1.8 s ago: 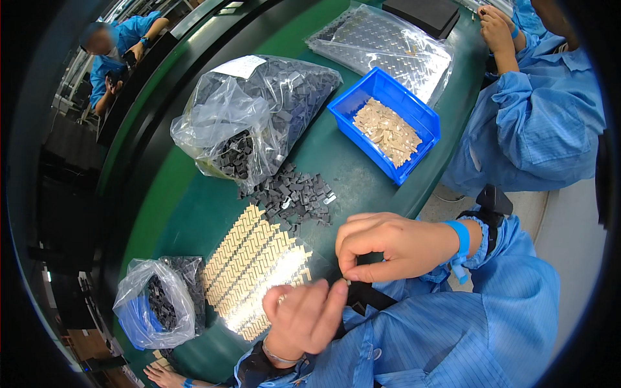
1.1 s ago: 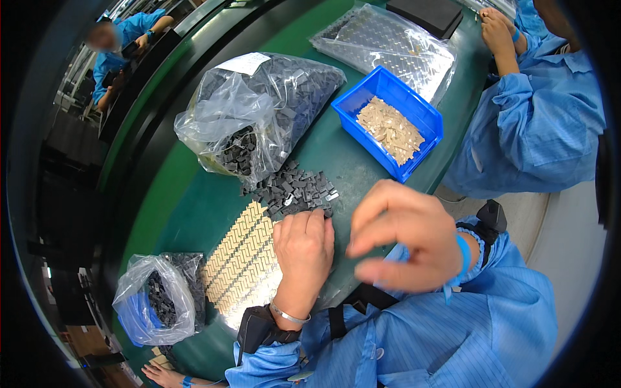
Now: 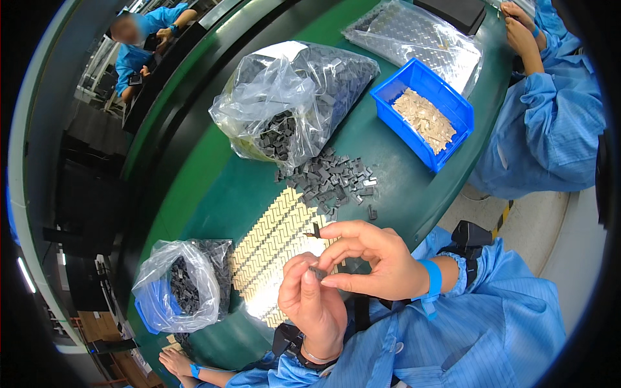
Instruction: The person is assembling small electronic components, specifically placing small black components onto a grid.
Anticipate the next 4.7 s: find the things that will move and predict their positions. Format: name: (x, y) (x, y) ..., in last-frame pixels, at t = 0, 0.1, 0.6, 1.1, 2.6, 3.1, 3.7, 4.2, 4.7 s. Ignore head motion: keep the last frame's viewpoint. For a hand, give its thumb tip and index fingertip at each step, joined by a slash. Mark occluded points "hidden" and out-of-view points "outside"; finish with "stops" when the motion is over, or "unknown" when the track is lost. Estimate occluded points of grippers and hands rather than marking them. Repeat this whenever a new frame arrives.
small black plastic housing: (318, 274) (318, 273) (336, 282) (332, 277) (333, 275) (334, 275) (335, 274) (331, 272) (331, 277)
thin black adhesive film piece: (314, 231) (316, 235) (326, 251) (334, 265) (334, 267) (336, 268) (336, 267) (328, 262) (331, 276)
left hand: (309, 277)/(305, 262) (308, 280)/(301, 257) (339, 295)/(341, 274) (335, 286)/(325, 267) (338, 286)/(328, 269) (335, 286)/(327, 268) (331, 283)/(330, 270) (331, 285)/(325, 277) (336, 286)/(324, 265)
right hand: (330, 285)/(319, 232) (333, 281)/(320, 232) (352, 289)/(323, 275) (344, 272)/(342, 271) (342, 272)/(351, 269) (342, 276)/(352, 271) (343, 274)/(351, 271) (337, 272)/(341, 259) (340, 281)/(340, 278)

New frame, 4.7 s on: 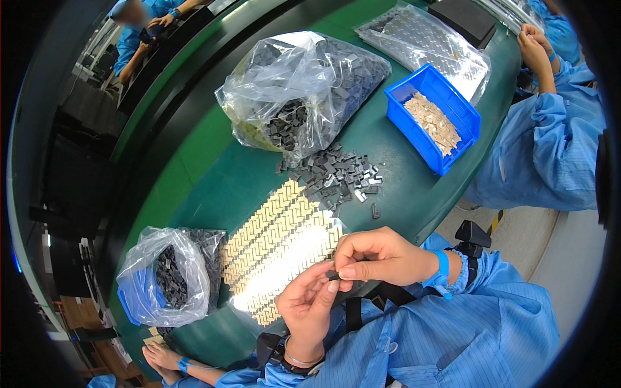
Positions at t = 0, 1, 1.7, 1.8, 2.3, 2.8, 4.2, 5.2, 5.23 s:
left hand: (337, 284)/(325, 261) (321, 284)/(323, 266) (319, 280)/(330, 266) (313, 279)/(324, 269) (311, 275)/(322, 263) (318, 296)/(313, 275) (170, 302)/(154, 293) (338, 279)/(326, 254) (338, 279)/(326, 254)
right hand: (343, 279)/(342, 276) (339, 279)/(338, 275) (340, 285)/(352, 267) (341, 283)/(351, 269) (334, 272)/(325, 262) (337, 282)/(323, 273) (355, 262)/(353, 255) (350, 261)/(352, 256) (349, 258)/(350, 253)

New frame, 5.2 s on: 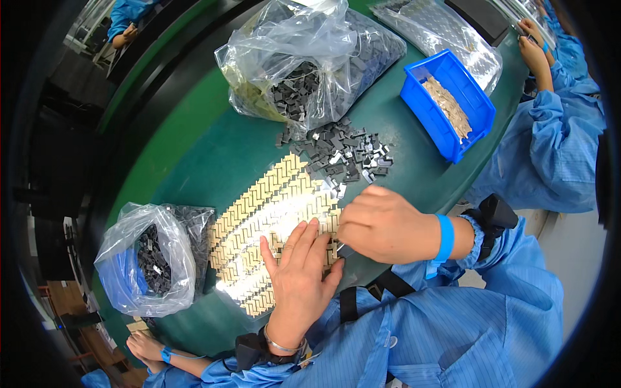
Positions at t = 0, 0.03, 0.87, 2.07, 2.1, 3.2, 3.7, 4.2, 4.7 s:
thin black adhesive film piece: (340, 247) (341, 246) (339, 268) (334, 271) (334, 269) (340, 267) (318, 262) (351, 269) (383, 273)
tan backing paper piece: (340, 247) (341, 246) (339, 268) (353, 252) (352, 257) hidden (380, 219) hidden hidden
left hand: (336, 264)/(326, 237) (337, 264)/(326, 236) (339, 279)/(344, 263) (334, 279)/(339, 272) (332, 278)/(338, 270) (336, 275)/(333, 262) (314, 272)/(317, 262) (334, 279)/(338, 269) (363, 294)/(378, 287)
right hand: (353, 245)/(355, 239) (353, 242)/(354, 236) (357, 278)/(350, 266) (363, 254)/(358, 250) (364, 256)/(358, 252) (348, 272)/(338, 269) (392, 218)/(389, 212) (474, 105)/(475, 99) (396, 269)/(391, 261)

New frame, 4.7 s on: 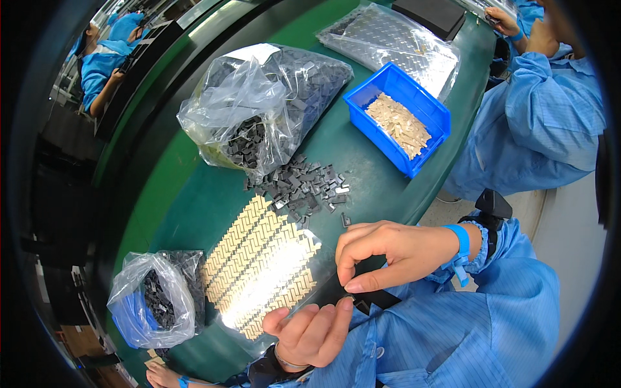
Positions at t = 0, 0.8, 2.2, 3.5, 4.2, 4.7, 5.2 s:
thin black adhesive film piece: (348, 295) (369, 210) (310, 260) (308, 263) (311, 265) stops
left hand: (336, 315)/(348, 307) (352, 225)/(342, 212) (301, 280)/(299, 261) (314, 282)/(301, 264) (311, 285)/(302, 265) (309, 287)/(302, 265) (305, 286)/(302, 267)
right hand: (354, 292)/(352, 284) (379, 212)/(381, 209) (326, 271)/(324, 265) (319, 271)/(318, 267) (320, 273)/(319, 267) (319, 277)/(321, 271) (320, 276)/(325, 274)

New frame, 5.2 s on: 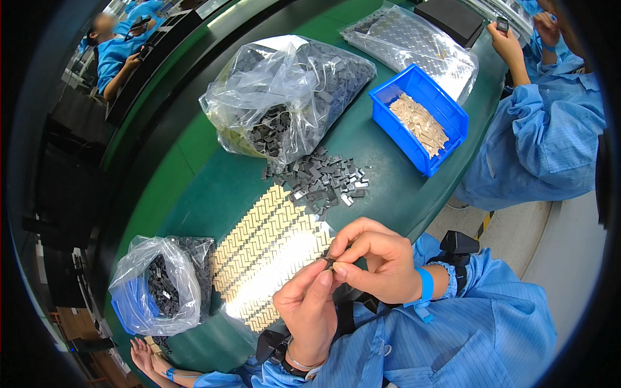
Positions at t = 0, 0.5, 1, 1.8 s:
small black plastic housing: (329, 266) (327, 266) (330, 273) (334, 281)
right hand: (338, 268)/(343, 266) (332, 271)/(336, 245) (344, 275)/(343, 270) (336, 281)/(340, 279)

